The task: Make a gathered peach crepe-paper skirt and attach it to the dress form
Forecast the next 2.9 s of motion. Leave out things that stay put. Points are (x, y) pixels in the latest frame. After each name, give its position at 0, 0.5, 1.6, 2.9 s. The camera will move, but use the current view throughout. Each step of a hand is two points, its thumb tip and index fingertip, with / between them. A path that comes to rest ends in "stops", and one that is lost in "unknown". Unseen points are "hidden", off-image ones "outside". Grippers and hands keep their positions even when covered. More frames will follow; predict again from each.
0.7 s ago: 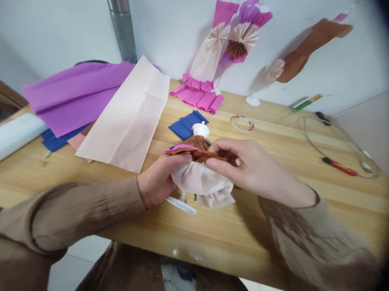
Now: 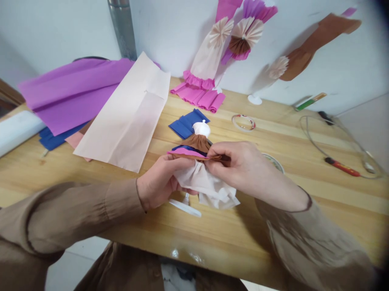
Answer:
left hand: (197, 162)/(206, 163) (193, 163)/(199, 163) (196, 168)/(197, 166) (194, 169)/(196, 171)
right hand: (211, 162)/(214, 171) (209, 160)/(206, 167) (212, 168)/(193, 170) (202, 164)/(190, 168)

